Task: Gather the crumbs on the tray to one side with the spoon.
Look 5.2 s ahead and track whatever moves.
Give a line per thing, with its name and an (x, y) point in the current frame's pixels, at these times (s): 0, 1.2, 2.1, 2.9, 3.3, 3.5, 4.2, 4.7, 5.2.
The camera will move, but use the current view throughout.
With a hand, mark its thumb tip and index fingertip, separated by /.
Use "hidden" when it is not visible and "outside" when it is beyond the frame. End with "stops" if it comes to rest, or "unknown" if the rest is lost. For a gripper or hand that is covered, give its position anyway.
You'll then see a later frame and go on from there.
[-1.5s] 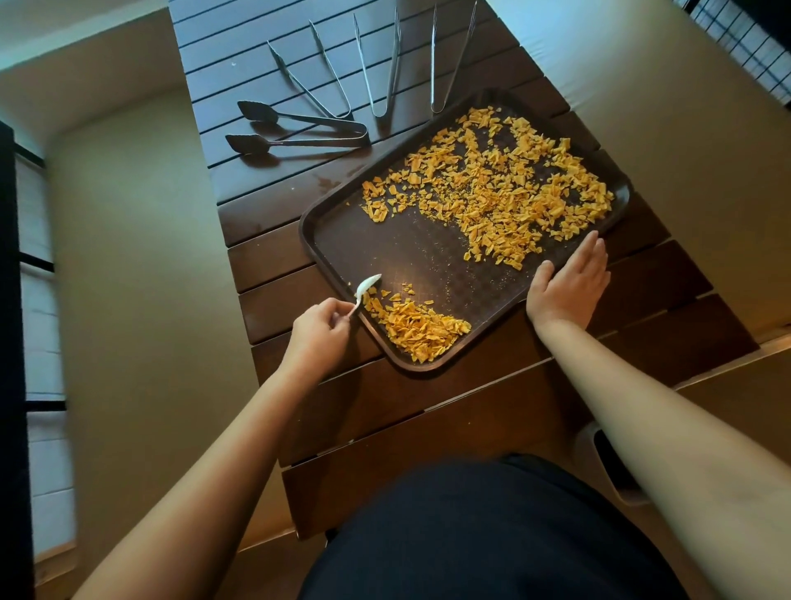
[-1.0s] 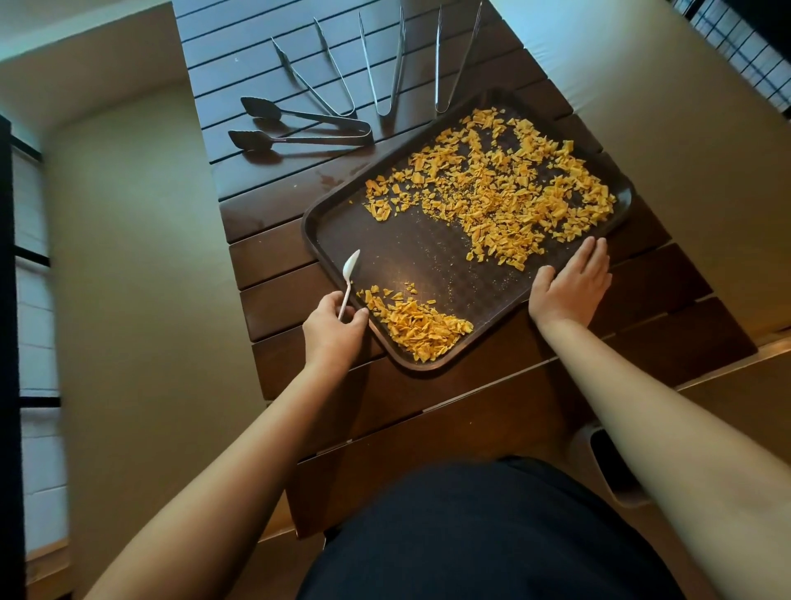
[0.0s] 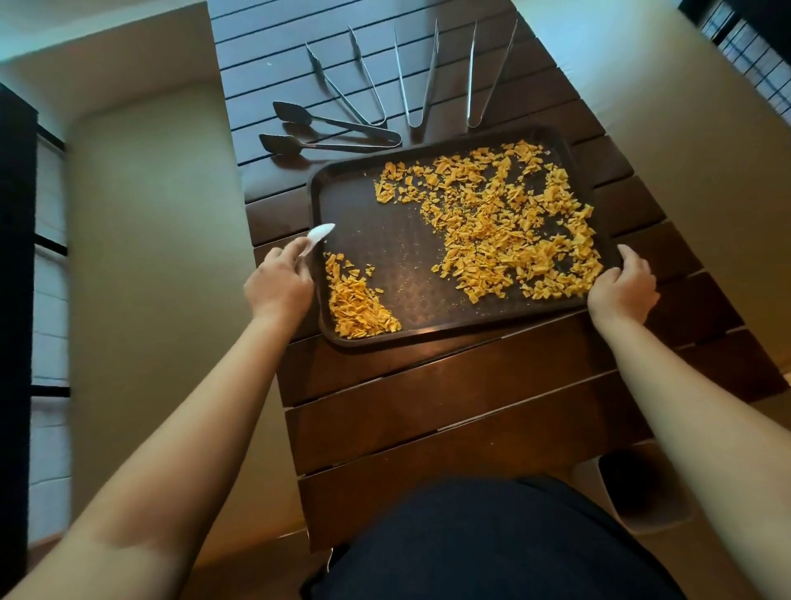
white plastic spoon: (316, 236) (329, 251) (327, 257) (358, 287) (354, 265) (354, 287) (333, 245) (333, 250) (383, 268)
dark brown tray: (456, 235) (460, 235) (460, 235) (460, 235) (460, 235) (460, 235) (460, 235) (465, 239) (486, 254)
yellow crumbs: (356, 303) (373, 305) (369, 310) stops
left hand: (300, 254)/(303, 236) (333, 275)/(324, 257) (327, 285)/(320, 263) (339, 304)/(350, 296) (335, 277)/(343, 273) (333, 295)/(341, 297) (320, 264)/(324, 261) (319, 277)/(317, 266) (367, 288)/(361, 278)
right hand: (623, 268)/(628, 246) (616, 274)/(626, 250) (615, 276)/(627, 251) (616, 274)/(627, 249) (617, 276)/(625, 249) (617, 275)/(626, 249) (618, 275)/(633, 253) (610, 280)/(639, 262) (628, 274)/(670, 260)

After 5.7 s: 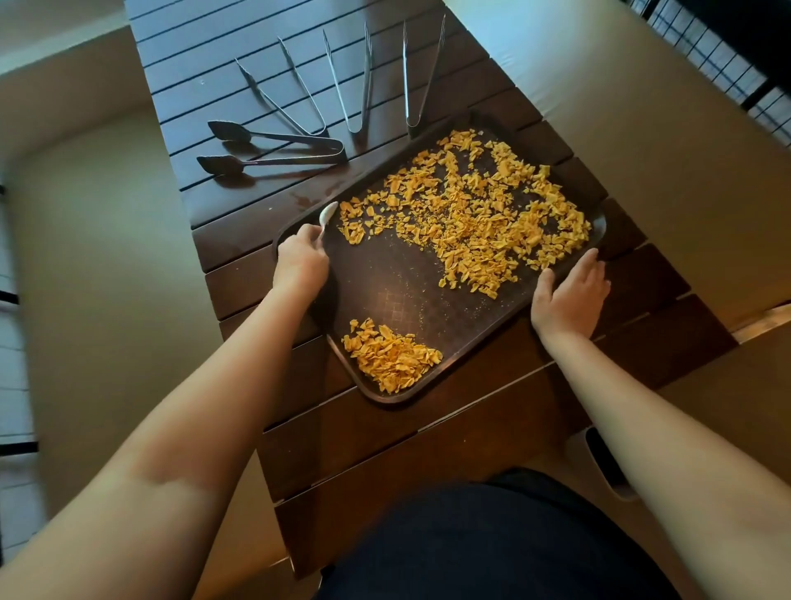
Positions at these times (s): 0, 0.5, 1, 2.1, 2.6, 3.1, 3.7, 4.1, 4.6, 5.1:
white plastic spoon: (326, 216) (324, 228) (368, 264) (390, 261) (366, 277) (353, 253) (365, 262) (389, 320) (403, 319) (359, 294)
left hand: (319, 237)/(319, 226) (311, 248)/(312, 238) (340, 278)/(350, 269) (367, 274)/(376, 264) (341, 296)/(352, 282) (330, 275)/(341, 256) (346, 280)/(354, 270) (361, 323)/(374, 320) (379, 321)/(388, 317) (336, 307)/(343, 299)

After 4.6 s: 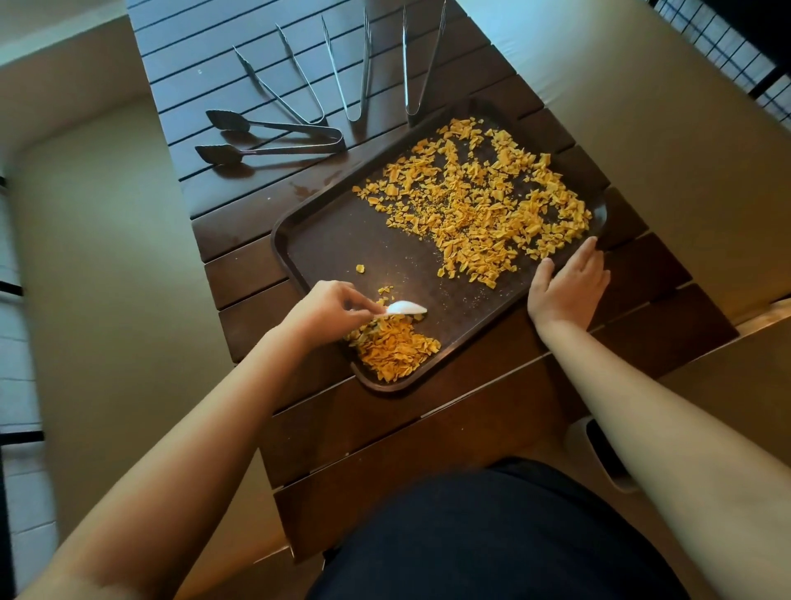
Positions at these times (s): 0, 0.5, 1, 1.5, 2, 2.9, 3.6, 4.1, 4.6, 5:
white plastic spoon: (400, 308) (357, 284) (375, 285) (412, 242) (485, 216) (480, 262) (451, 244) (430, 270) (442, 316) (460, 276)
yellow crumbs: (392, 345) (389, 339) (389, 341) (390, 343) (398, 346) (400, 350) (396, 345) (396, 344) (403, 343) (408, 336)
left hand: (377, 311)/(386, 306) (334, 296)/(341, 289) (352, 297)/(359, 289) (384, 251)/(400, 232) (436, 224)/(480, 194) (442, 260)/(473, 251) (418, 250)/(441, 235) (395, 275)/(423, 260) (407, 300)/(442, 301) (426, 270)/(455, 264)

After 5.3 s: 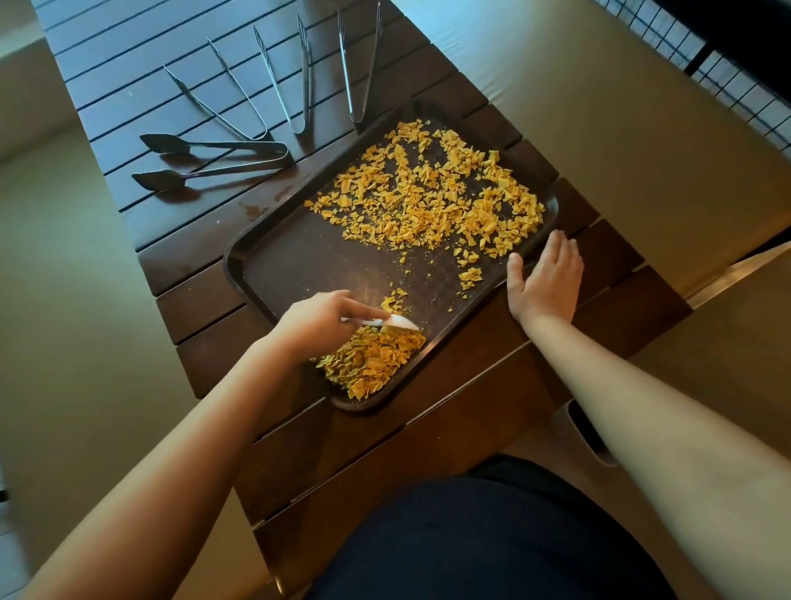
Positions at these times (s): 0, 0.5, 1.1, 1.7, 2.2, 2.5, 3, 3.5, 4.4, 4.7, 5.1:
white plastic spoon: (394, 322) (403, 282) (389, 284) (445, 242) (424, 285) (464, 272) (409, 261) (402, 312) (423, 280) (416, 241) (430, 263)
left hand: (361, 312)/(393, 307) (369, 285)/(398, 272) (353, 287)/(381, 276) (411, 250)/(437, 237) (390, 278)/(417, 272) (429, 267)/(457, 261) (376, 266)/(402, 253) (366, 303)/(395, 299) (388, 277)/(413, 269) (389, 251)/(406, 235) (396, 267)/(420, 255)

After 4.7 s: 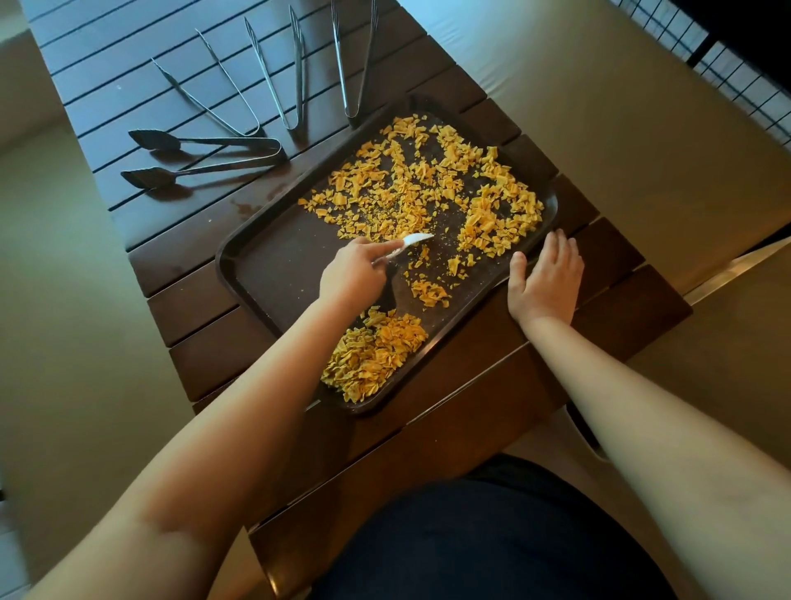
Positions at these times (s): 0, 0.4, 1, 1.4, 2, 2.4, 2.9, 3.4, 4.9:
white plastic spoon: (412, 240) (426, 263) (423, 281) (440, 275) (409, 278) (414, 256) (423, 249) (455, 259) (406, 268)
left hand: (384, 251)/(402, 234) (391, 268)/(417, 255) (386, 276)/(415, 272) (404, 273)/(431, 264) (376, 284)/(398, 273) (384, 261)/(403, 251) (392, 256)/(408, 247) (417, 259)/(442, 250) (375, 275)/(394, 266)

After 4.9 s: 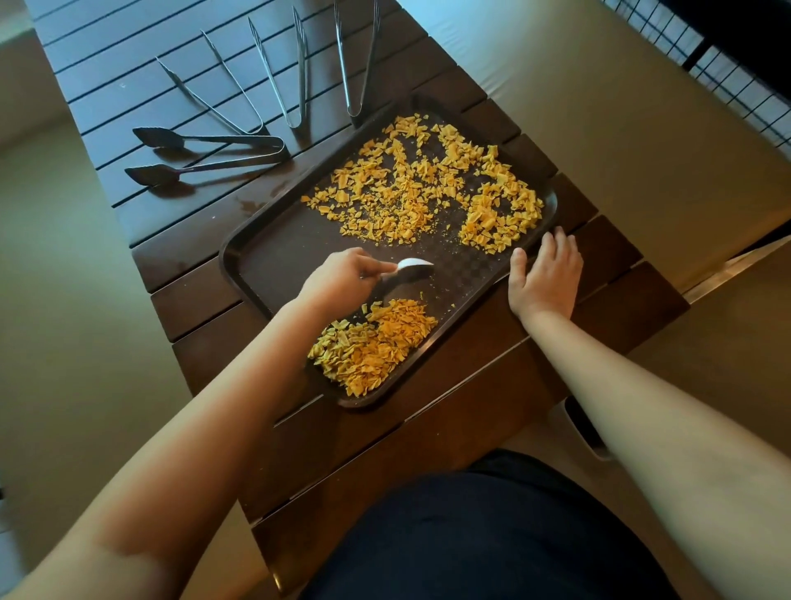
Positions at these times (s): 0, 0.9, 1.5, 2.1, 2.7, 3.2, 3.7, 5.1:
white plastic spoon: (409, 264) (408, 311) (310, 196) (351, 241) (356, 284) (306, 264) (357, 239) (368, 285)
left hand: (379, 270)/(397, 262) (375, 309)/(395, 305) (298, 230)/(300, 204) (321, 259)/(336, 246) (323, 297)/(338, 281) (285, 294)/(291, 271) (334, 260)/(344, 243) (331, 297)/(352, 284)

